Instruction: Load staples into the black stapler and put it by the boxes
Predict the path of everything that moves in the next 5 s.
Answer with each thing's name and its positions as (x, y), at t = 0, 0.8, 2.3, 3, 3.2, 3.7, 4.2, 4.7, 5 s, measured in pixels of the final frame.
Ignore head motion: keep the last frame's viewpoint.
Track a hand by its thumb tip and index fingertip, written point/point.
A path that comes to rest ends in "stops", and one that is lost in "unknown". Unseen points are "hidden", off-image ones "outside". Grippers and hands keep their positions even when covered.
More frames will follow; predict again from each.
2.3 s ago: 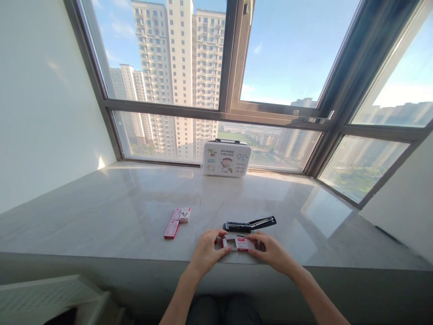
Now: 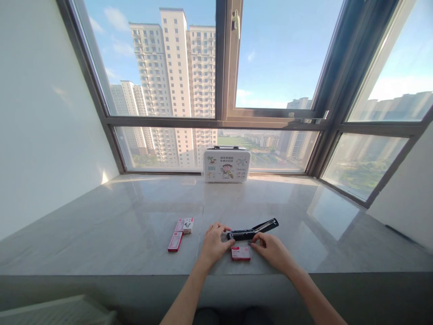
black stapler: (252, 232) (252, 231) (254, 229) (254, 232) (252, 233) (242, 232) (262, 237) (254, 243) (253, 242)
pink staple box: (241, 254) (241, 254) (241, 254) (241, 254) (241, 254) (241, 254) (236, 248) (221, 243) (219, 246)
left hand: (234, 242)/(232, 232) (234, 242)/(232, 234) (234, 241)/(233, 233) (234, 241)/(233, 233) (235, 242)/(234, 234) (227, 236)/(230, 226) (234, 259)/(245, 240) (224, 253)/(224, 235) (229, 261)/(226, 236)
right hand: (253, 244)/(255, 245) (255, 238)/(256, 243) (234, 233)/(233, 233) (264, 233)/(267, 234) (263, 226)/(260, 222) (244, 233)/(247, 236) (262, 235)/(257, 240) (255, 240)/(247, 238) (254, 240)/(247, 237)

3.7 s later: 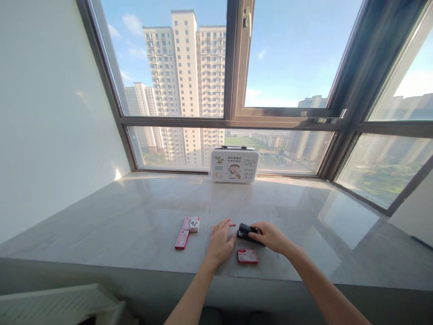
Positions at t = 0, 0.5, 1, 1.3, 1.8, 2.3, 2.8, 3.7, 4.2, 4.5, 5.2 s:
black stapler: (249, 234) (270, 240) (261, 245) (261, 245) (261, 246) (259, 245) (254, 242) (249, 243) stops
pink staple box: (248, 257) (242, 250) (228, 244) (226, 247) (222, 246) (223, 242) (236, 247) (243, 256) stops
pink staple box: (182, 239) (182, 239) (182, 239) (182, 239) (182, 239) (182, 239) (182, 239) (182, 239) (195, 247) (222, 244) (241, 250)
left hand: (233, 237)/(237, 227) (240, 261)/(252, 243) (231, 254)/(230, 236) (235, 263)/(232, 238) (230, 256)/(232, 239) (219, 252)/(227, 227) (239, 262)/(236, 234) (214, 241)/(221, 229) (192, 255)/(190, 235) (226, 255)/(224, 233) (192, 224)/(195, 217)
right hand: (251, 236)/(254, 239) (270, 238)/(265, 243) (263, 243)/(254, 240) (262, 243)/(254, 240) (262, 244)/(254, 242) (260, 243)/(256, 241) (256, 240)/(251, 240) (258, 234)/(251, 243) (252, 237)/(248, 240) (250, 239)/(247, 238) (249, 241)/(247, 239)

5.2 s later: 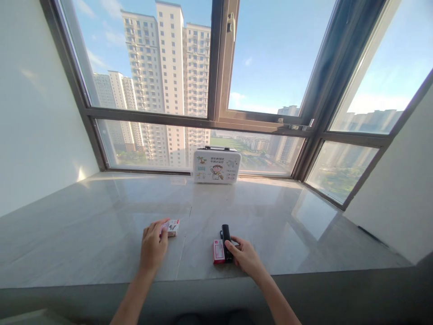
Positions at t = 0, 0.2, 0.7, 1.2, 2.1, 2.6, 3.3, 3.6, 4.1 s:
black stapler: (227, 243) (227, 243) (226, 243) (227, 244) (229, 243) (252, 234) (281, 231) stops
pink staple box: (219, 261) (219, 261) (219, 261) (219, 261) (220, 261) (244, 249) (276, 242) stops
pink staple box: (219, 250) (219, 250) (219, 250) (219, 250) (220, 259) (244, 246) (276, 239) stops
pink staple box: (164, 226) (166, 235) (202, 250) (219, 247) (220, 250) (245, 239) (277, 234) stops
small white printed box: (173, 227) (173, 227) (173, 227) (173, 227) (219, 233) (240, 225) (268, 221) stops
left hand: (169, 229)/(173, 221) (163, 244)/(165, 234) (205, 259)/(202, 239) (227, 266)/(225, 237) (217, 228)/(212, 242) (240, 223)/(235, 234) (259, 218)/(253, 225) (203, 209)/(201, 206) (201, 220)/(197, 211)
right hand: (228, 242)/(226, 240) (228, 242)/(227, 240) (228, 242)/(226, 241) (228, 242)/(224, 245) (223, 269)/(225, 244) (248, 254)/(247, 244) (289, 247)/(289, 230) (297, 257)/(302, 261) (239, 230)/(240, 231)

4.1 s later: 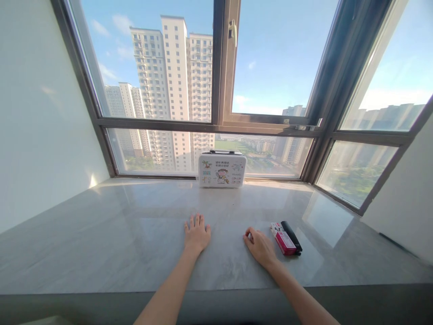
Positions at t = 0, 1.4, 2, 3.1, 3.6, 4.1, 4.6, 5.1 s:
left hand: (207, 225)/(203, 216) (221, 244)/(217, 228) (221, 244)/(216, 229) unknown
right hand: (246, 237)/(248, 237) (237, 244)/(241, 230) unknown

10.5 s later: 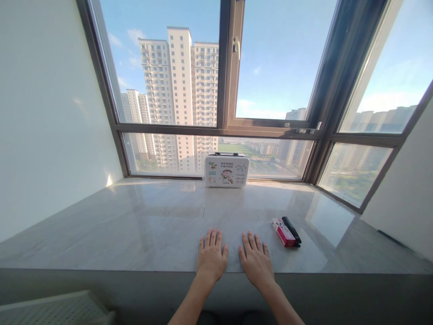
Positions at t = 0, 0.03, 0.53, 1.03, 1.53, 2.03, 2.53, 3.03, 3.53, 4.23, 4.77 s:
black stapler: (292, 231) (292, 231) (292, 231) (291, 230) (256, 228) (235, 230) (239, 236) (239, 236) (239, 238) (234, 233) (244, 233)
pink staple box: (286, 244) (286, 244) (286, 244) (287, 243) (249, 242) (218, 239) (218, 235) (218, 235) (220, 234) (232, 249) (230, 247)
pink staple box: (286, 240) (286, 240) (286, 240) (286, 240) (249, 238) (217, 234) (210, 225) (209, 221) stops
pink staple box: (287, 234) (287, 234) (287, 234) (287, 234) (249, 231) (217, 229) (210, 221) (197, 230) stops
small white printed box: (277, 223) (277, 223) (277, 223) (277, 222) (247, 219) (223, 217) (225, 214) stops
left hand: (226, 246)/(222, 232) (226, 246)/(222, 232) (228, 248)/(223, 233) (227, 245)/(226, 229) (231, 247)/(224, 228) (220, 235)/(217, 224) (213, 225)/(210, 222) (200, 231)/(197, 230) (221, 235)/(221, 228) (234, 259)/(235, 238) (229, 255)/(227, 240)
right hand: (242, 249)/(244, 234) (242, 249)/(244, 234) (242, 250)/(243, 236) (294, 222)/(294, 223) (256, 227)/(253, 233) (235, 228)/(235, 230) (240, 233)/(238, 235) (240, 233)/(239, 235) (241, 235)/(239, 235) (235, 235)/(230, 228) (265, 222)/(260, 224)

